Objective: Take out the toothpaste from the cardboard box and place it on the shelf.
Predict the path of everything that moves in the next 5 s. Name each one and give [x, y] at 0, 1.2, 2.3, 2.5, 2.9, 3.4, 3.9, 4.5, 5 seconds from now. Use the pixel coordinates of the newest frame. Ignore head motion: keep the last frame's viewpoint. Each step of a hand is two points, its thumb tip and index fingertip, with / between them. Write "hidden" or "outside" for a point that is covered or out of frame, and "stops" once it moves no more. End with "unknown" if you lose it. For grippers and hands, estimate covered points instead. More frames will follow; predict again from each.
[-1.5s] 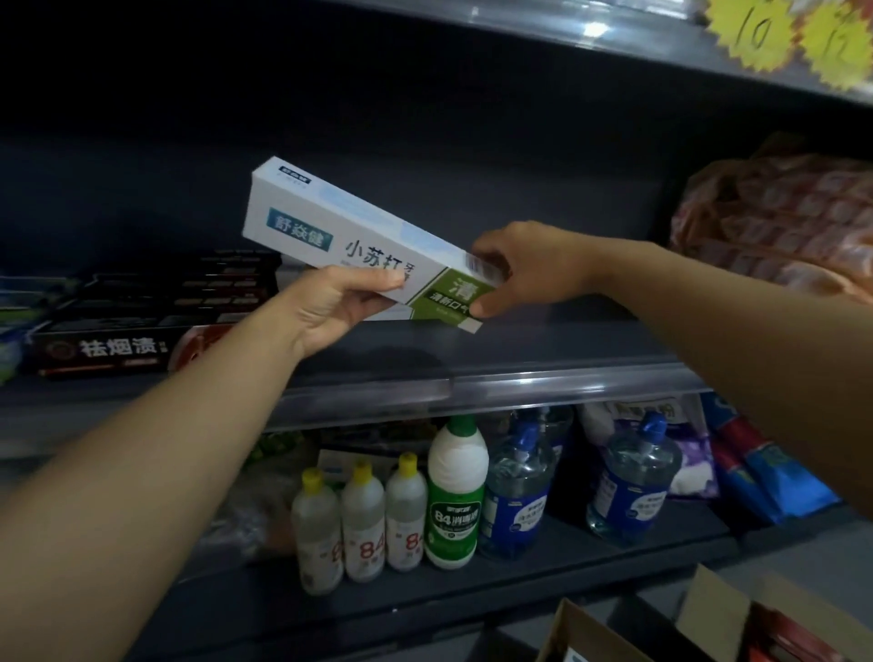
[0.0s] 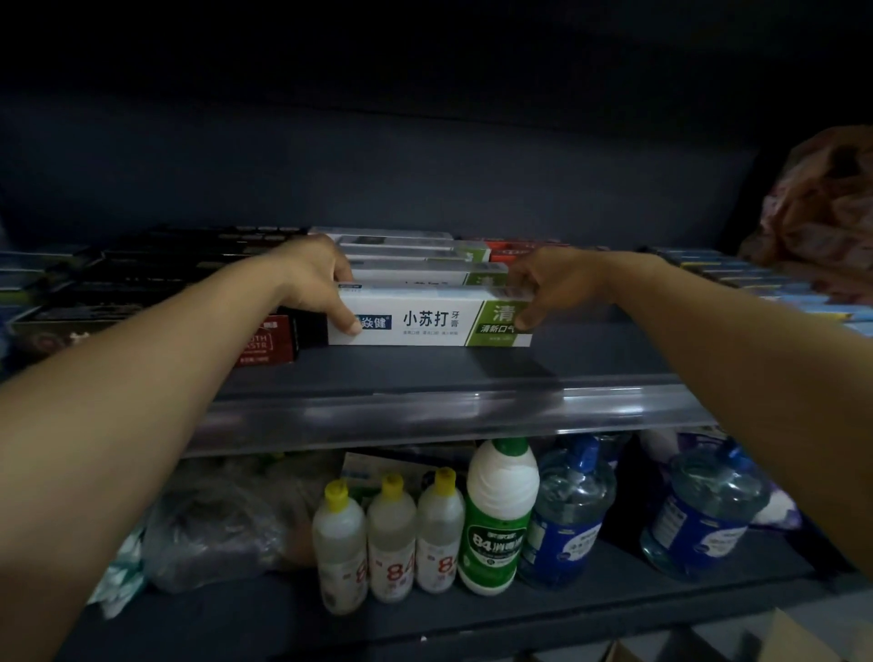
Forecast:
white and green toothpaste box: hidden hidden outside outside outside outside outside [757, 621] [579, 345]
left hand: [362, 333]/[350, 296] [627, 409]/[608, 320] outside outside outside outside outside [678, 616]/[678, 553] [450, 343]/[448, 292]
right hand: [515, 326]/[510, 300] [691, 412]/[676, 350] outside outside outside outside outside outside [711, 375]/[682, 327]

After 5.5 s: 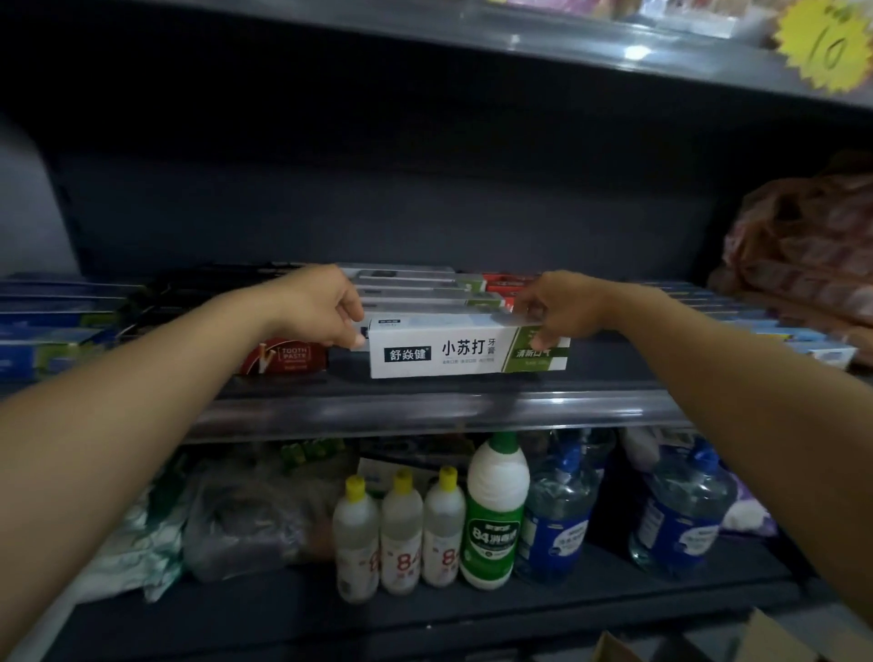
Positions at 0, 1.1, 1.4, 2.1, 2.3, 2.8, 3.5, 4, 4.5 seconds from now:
white and green toothpaste box: [468, 345] [454, 345] [409, 326] stops
red toothpaste box: outside outside outside outside outside outside outside outside [820, 545]
left hand: [365, 343]/[363, 320] [398, 330]/[394, 305] [509, 358]/[501, 314] outside/[736, 637] outside outside outside outside/[689, 637] [731, 580]/[720, 516]
right hand: [531, 344]/[519, 320] [533, 349]/[527, 314] [590, 372]/[580, 318] outside/[801, 618] outside outside outside outside [807, 487]/[831, 513]

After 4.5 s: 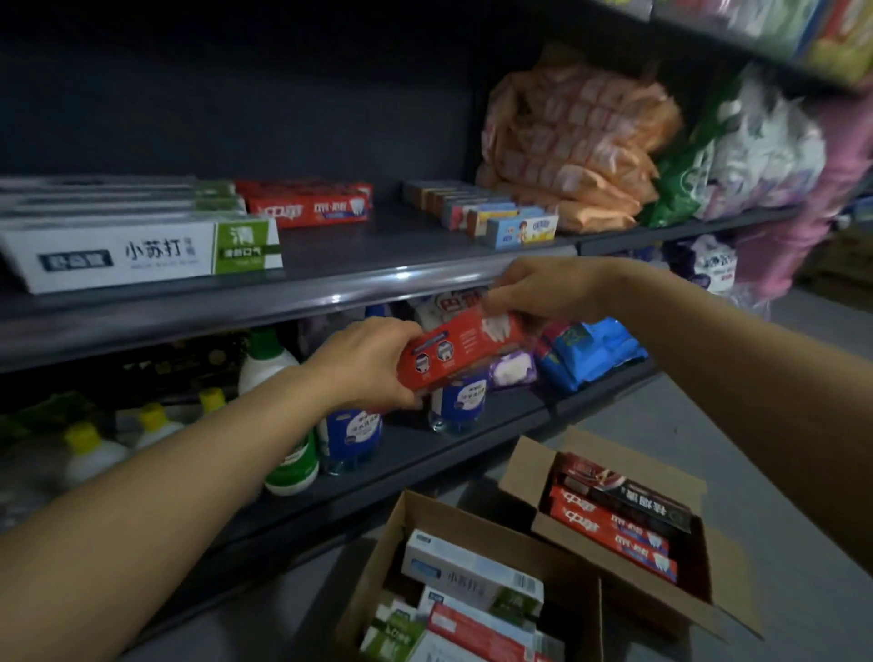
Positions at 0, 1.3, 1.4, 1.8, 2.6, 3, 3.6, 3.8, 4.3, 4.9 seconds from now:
red toothpaste box: [461, 345] [252, 278] [254, 272] [324, 250] [375, 195] [360, 208] [348, 213] [348, 212] [356, 213] [356, 213]
left hand: [430, 400]/[426, 354] [236, 273]/[269, 292] [239, 268]/[274, 289] [277, 277]/[293, 261] [337, 201]/[329, 180] [315, 209]/[306, 193] [309, 215]/[297, 195] [315, 202]/[301, 178] [392, 227]/[380, 200] [478, 463]/[474, 444]
right hand: [473, 309]/[488, 326] [341, 228]/[285, 164] [350, 248]/[294, 196] [399, 251]/[372, 225] [421, 195]/[406, 170] [404, 204]/[398, 189] [386, 207]/[380, 192] [393, 203]/[388, 180] [412, 212]/[401, 193] [517, 427]/[499, 401]

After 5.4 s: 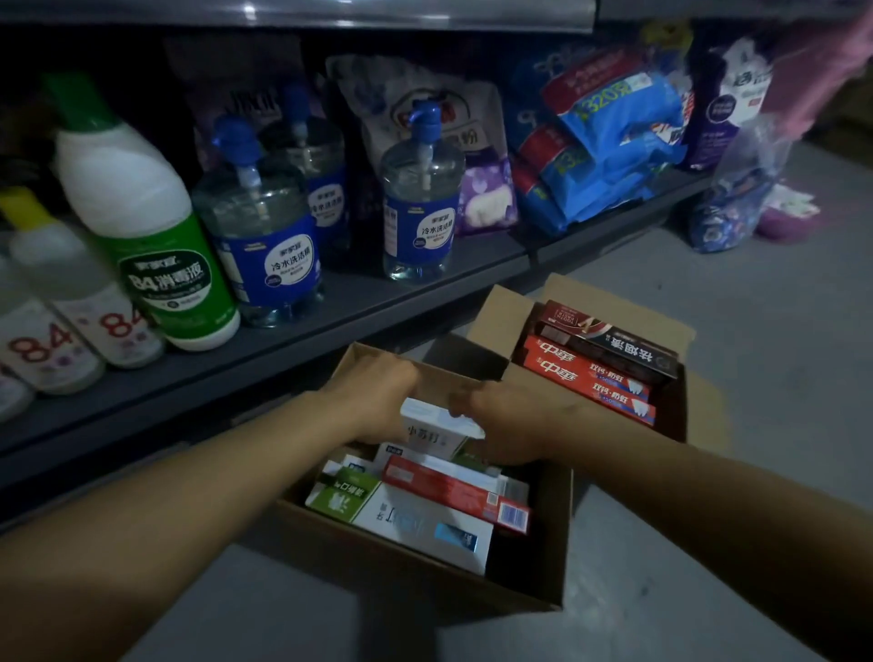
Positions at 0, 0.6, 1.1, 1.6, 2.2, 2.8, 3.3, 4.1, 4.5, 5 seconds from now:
red toothpaste box: [456, 494] [451, 492] [470, 417] [457, 295] [433, 226] [423, 120] [426, 0] outside outside outside
left hand: [410, 429]/[412, 404] [397, 457]/[403, 431] [396, 405]/[401, 372] [382, 292]/[401, 265] [325, 255]/[364, 224] [418, 118]/[402, 165] [351, 21]/[361, 16] outside outside outside
right hand: [464, 441]/[446, 410] [455, 511]/[452, 484] [470, 415]/[457, 405] [466, 285]/[449, 283] [448, 222]/[419, 220] [469, 87]/[437, 74] outside outside outside outside

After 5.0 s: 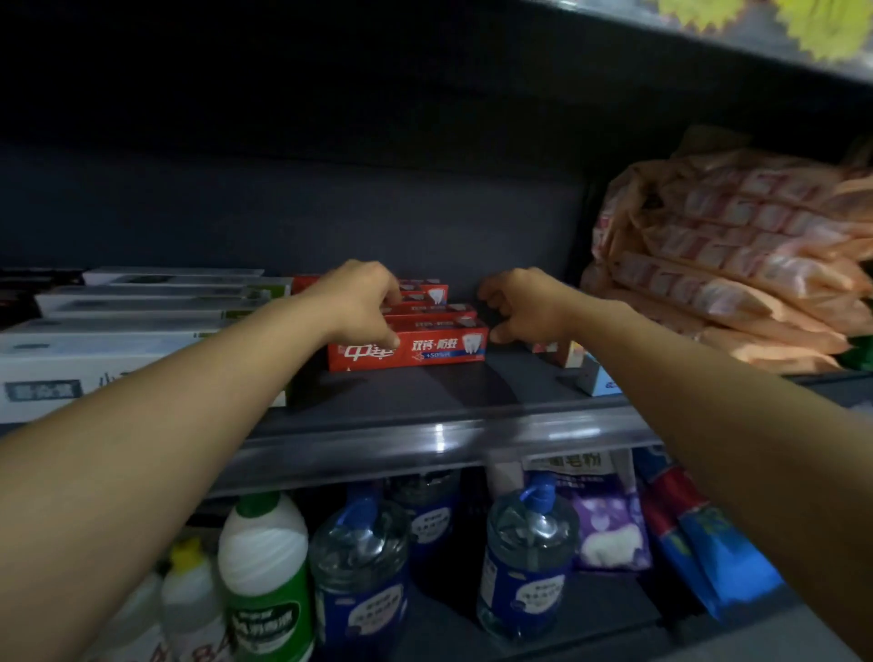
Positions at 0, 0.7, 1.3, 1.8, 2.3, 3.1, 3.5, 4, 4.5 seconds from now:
black and dark red toothpaste box: outside outside outside outside outside [362, 369] outside outside outside
left hand: [403, 344]/[399, 294] outside/[650, 652] outside outside outside [344, 392]/[350, 356] [97, 317]/[99, 314] outside outside
right hand: [483, 334]/[479, 300] outside/[693, 614] outside outside outside/[693, 616] [526, 350]/[507, 269] [110, 405]/[175, 323] outside outside

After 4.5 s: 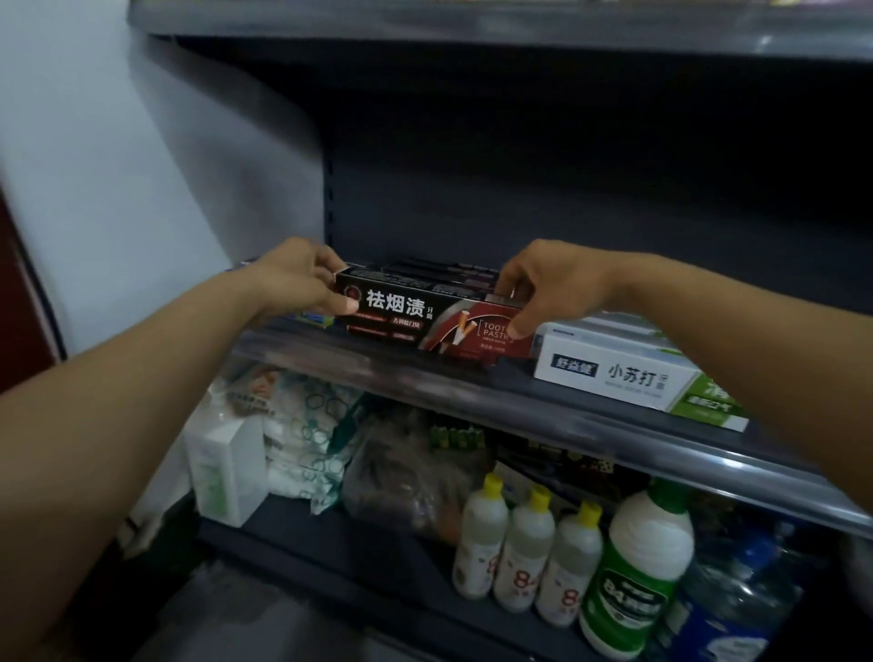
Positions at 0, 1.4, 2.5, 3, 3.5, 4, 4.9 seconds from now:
black and dark red toothpaste box: [431, 314] [422, 342] hidden hidden hidden hidden hidden
left hand: [354, 308]/[355, 282] [400, 315]/[399, 271] outside outside outside outside outside
right hand: [508, 334]/[497, 305] [507, 349]/[510, 313] outside outside outside outside outside

